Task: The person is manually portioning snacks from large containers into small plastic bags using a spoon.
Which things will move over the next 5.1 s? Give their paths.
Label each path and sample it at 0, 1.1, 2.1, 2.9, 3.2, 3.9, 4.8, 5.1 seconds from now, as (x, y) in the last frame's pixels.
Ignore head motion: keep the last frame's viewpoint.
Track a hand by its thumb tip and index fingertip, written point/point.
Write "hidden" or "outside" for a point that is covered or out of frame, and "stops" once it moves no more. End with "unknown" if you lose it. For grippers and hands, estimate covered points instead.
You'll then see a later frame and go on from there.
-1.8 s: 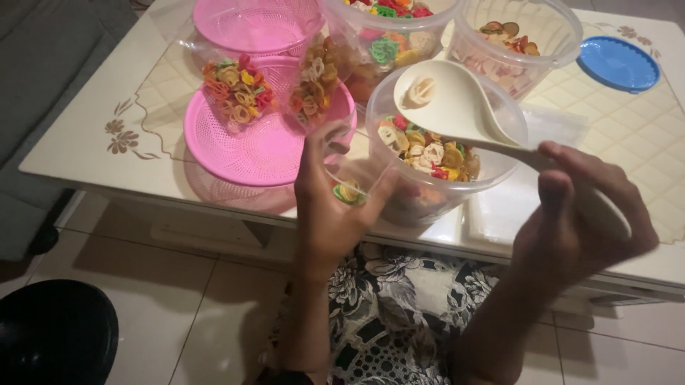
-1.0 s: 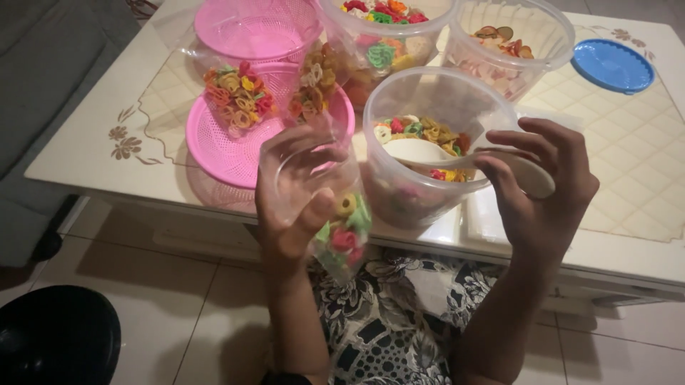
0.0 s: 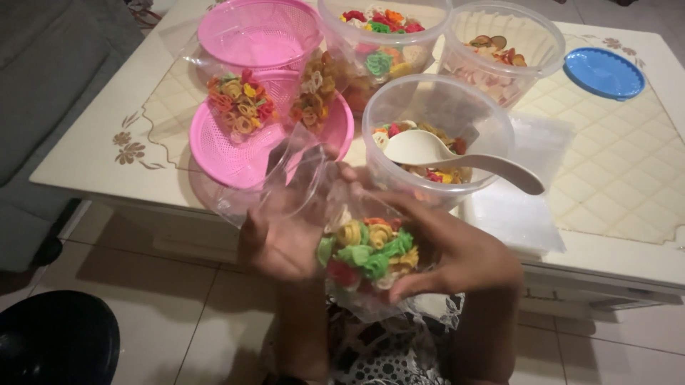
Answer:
clear bag of snacks with green pieces: (353, 237) (394, 170) (411, 152) (426, 257) (423, 274) (420, 275) (418, 274) (416, 271)
left hand: (257, 214)/(295, 142) (417, 213)/(402, 187) (400, 204)/(397, 206) (410, 312)/(410, 298) (416, 330)/(429, 288) (420, 312)/(419, 317) (420, 305)/(419, 308) (417, 304)/(420, 304)
right hand: (395, 299)/(364, 198) (407, 250)/(400, 208) (401, 227)/(410, 172) (416, 308)/(413, 299) (417, 323)/(416, 314) (402, 334)/(413, 320) (401, 335)/(409, 309) (404, 332)/(408, 296)

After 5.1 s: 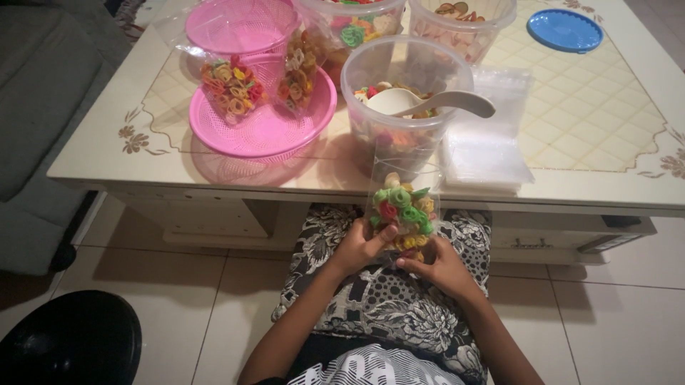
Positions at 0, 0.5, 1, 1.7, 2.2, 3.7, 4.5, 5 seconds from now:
clear bag of snacks with green pieces: (404, 210) (402, 207) (401, 206) (411, 206) (411, 206) (411, 210) (412, 213) (417, 220)
shallow pink plastic basket: (262, 105) (262, 105) (262, 105) (262, 105) (268, 112) (273, 123) stops
left hand: (404, 229)/(407, 232) (402, 228)/(406, 231) (398, 221)/(394, 238) (275, 170)/(278, 136) (295, 166)/(291, 154) (277, 47)/(269, 57) (301, 154)/(323, 147) (419, 246)/(417, 225)
right hand: (399, 269)/(401, 240) (400, 268)/(401, 241) (394, 253)/(402, 245) (411, 244)/(412, 236) (409, 245)/(409, 236) (407, 247)/(404, 237) (408, 253)/(416, 247) (415, 265)/(412, 238)

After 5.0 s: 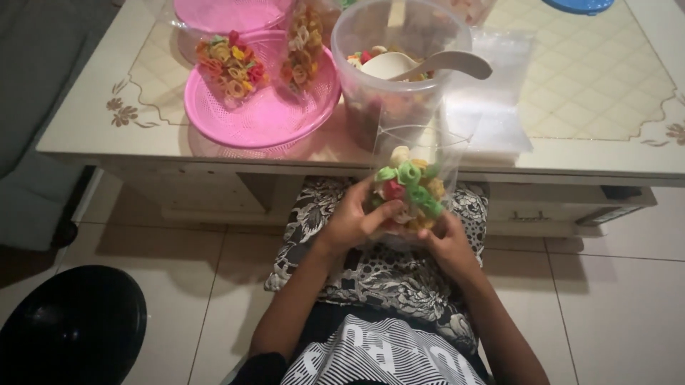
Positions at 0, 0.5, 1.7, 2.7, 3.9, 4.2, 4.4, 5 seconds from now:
clear bag of snacks with green pieces: (411, 188) (410, 191) (407, 201) (393, 191) (399, 191) (410, 197) (411, 196) (417, 204)
left hand: (411, 213)/(410, 192) (412, 201)/(410, 194) (422, 204)/(417, 188) (403, 197)/(398, 172) (407, 203)/(399, 186) (411, 207)/(410, 194) (417, 210)/(412, 190) (417, 208)/(415, 196)
right hand: (409, 234)/(407, 208) (412, 229)/(408, 216) (419, 223)/(406, 211) (400, 246)/(400, 231) (402, 230)/(402, 216) (401, 237)/(405, 225) (405, 230)/(410, 223) (407, 218)/(411, 207)

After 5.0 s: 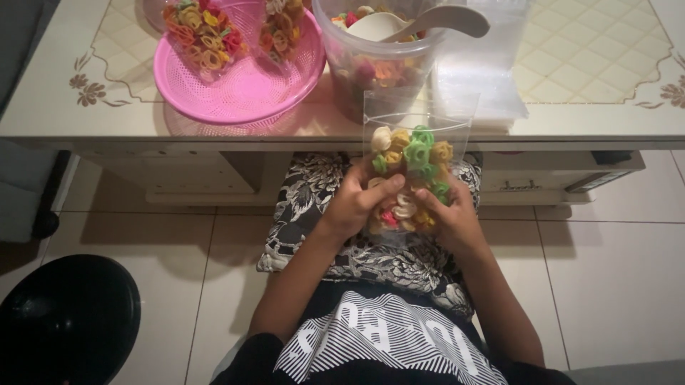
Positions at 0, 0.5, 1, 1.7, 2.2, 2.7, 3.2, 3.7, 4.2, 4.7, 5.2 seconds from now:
clear bag of snacks with green pieces: (412, 171) (412, 171) (410, 172) (418, 188) (412, 192) (412, 193) (406, 190) (272, 19) (234, 4) (221, 19) (203, 10)
left hand: (413, 174)/(410, 163) (410, 179)/(413, 167) (409, 175)/(408, 165) (423, 203)/(423, 175) (429, 145)/(428, 135) (428, 146)/(426, 138) (397, 139)/(402, 142) (287, 9)/(292, 28) outside outside outside
right hand: (402, 187)/(405, 176) (406, 188)/(405, 172) (419, 183)/(406, 168) (468, 145)/(462, 146) (461, 147)/(454, 142) (438, 144)/(440, 143) (451, 134)/(444, 155) (280, 63)/(293, 23) (251, 36)/(240, 3) (232, 61)/(233, 61) (239, 82)/(223, 43)

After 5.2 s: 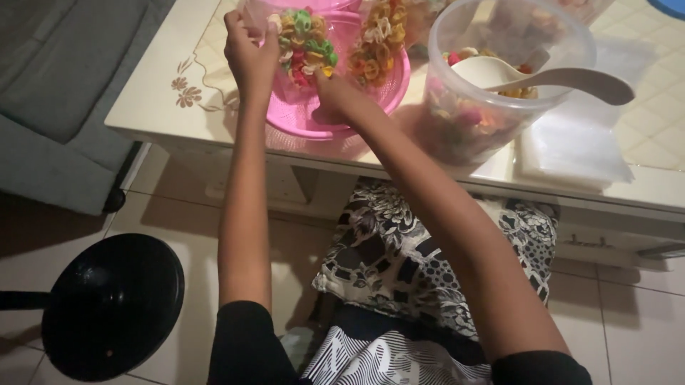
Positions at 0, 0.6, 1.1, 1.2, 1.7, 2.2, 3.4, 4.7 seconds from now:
empty clear zip bag: (579, 123) (579, 123) (579, 123) (579, 123) (580, 127) outside (459, 220) (470, 250)
left hand: (269, 24)/(249, 12) (283, 84)/(254, 71) (438, 213)/(442, 212) (437, 209)/(438, 207) (436, 211)/(442, 210) (436, 210)/(440, 209) (417, 221)/(405, 236) (494, 297)/(485, 310)
right hand: (322, 115)/(313, 75) (339, 138)/(340, 130) (556, 210)/(584, 158) (569, 199)/(588, 161) (598, 185)/(591, 173) outside (523, 227)/(524, 215) (490, 286)/(479, 242)

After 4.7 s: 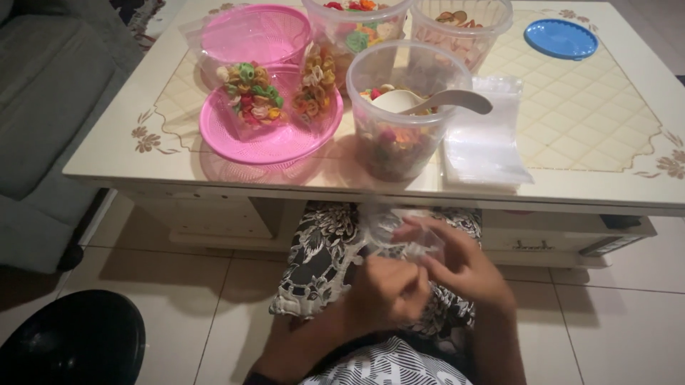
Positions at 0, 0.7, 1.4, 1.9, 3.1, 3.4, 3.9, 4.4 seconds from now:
empty clear zip bag: (401, 235) (412, 241) (409, 242) (411, 241) (401, 257) (336, 207) (335, 193) (330, 200)
left hand: (423, 270)/(419, 284) (441, 274)/(441, 235) (444, 291)/(426, 209) (432, 284)/(427, 211) (427, 274)/(422, 247) (366, 221)/(341, 183) (270, 181)/(296, 134) (259, 174)/(291, 145)
right hand: (416, 259)/(402, 223) (443, 255)/(432, 219) (439, 250)/(439, 246) (444, 254)/(415, 250) (443, 261)/(425, 256) (505, 160)/(506, 147) (419, 211)/(412, 221) (442, 248)/(445, 251)

